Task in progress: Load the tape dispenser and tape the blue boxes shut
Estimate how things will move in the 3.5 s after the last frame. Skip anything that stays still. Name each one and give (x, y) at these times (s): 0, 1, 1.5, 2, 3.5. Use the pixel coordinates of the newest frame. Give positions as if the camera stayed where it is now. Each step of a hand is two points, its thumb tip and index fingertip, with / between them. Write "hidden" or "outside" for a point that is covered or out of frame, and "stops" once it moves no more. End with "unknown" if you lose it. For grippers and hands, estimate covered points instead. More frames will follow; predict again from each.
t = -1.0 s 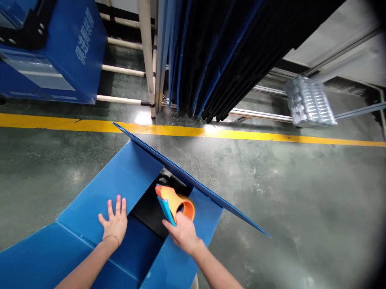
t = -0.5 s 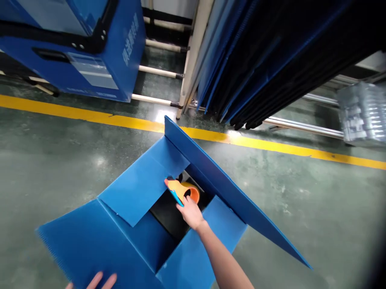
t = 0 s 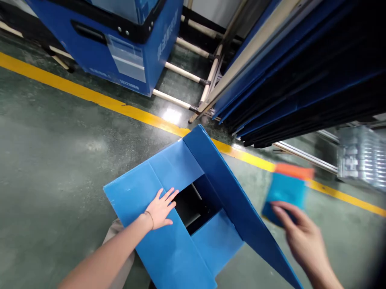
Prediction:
blue and orange tape dispenser: (180, 189) (157, 161) (151, 184) (172, 224) (170, 203)
blue corrugated plastic box: (190, 217) (175, 219) (167, 207) (166, 207) (172, 206)
left hand: (175, 225)/(175, 204) (173, 216)/(176, 196) (125, 164)/(143, 169) (137, 140)/(137, 145) (157, 157)/(150, 155)

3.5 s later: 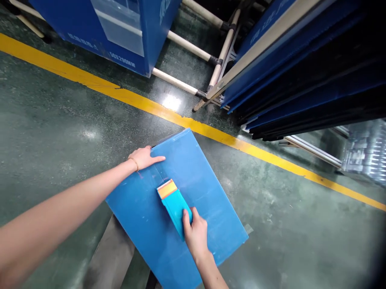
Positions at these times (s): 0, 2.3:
blue and orange tape dispenser: (175, 207) outside
blue corrugated plastic box: (177, 210) (193, 234)
left hand: (159, 154)/(150, 150) outside
right hand: (183, 211)/(184, 218) outside

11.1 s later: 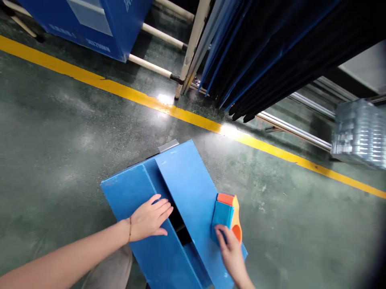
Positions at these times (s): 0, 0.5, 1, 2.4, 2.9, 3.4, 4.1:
blue and orange tape dispenser: (226, 219) (191, 203) (154, 165) (172, 201) (170, 199) outside outside
blue corrugated plastic box: (174, 218) (174, 218) hidden (166, 205) (173, 211) (183, 218) (196, 228)
left hand: (169, 233)/(176, 206) (172, 212)/(177, 194) unknown
right hand: (218, 231)/(216, 228) (192, 224)/(197, 206) (161, 173)/(161, 175) (179, 204)/(182, 213) (179, 203)/(180, 210) outside outside

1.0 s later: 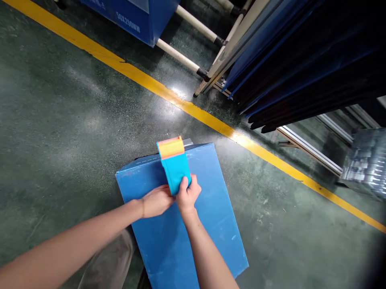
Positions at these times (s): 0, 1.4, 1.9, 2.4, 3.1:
blue and orange tape dispenser: (175, 165) (187, 205) (186, 203) outside outside
blue corrugated plastic box: hidden (180, 207) (188, 215) (197, 224) (210, 237)
right hand: (184, 176)/(181, 176) (196, 210)/(197, 219) (196, 208)/(195, 216) outside outside

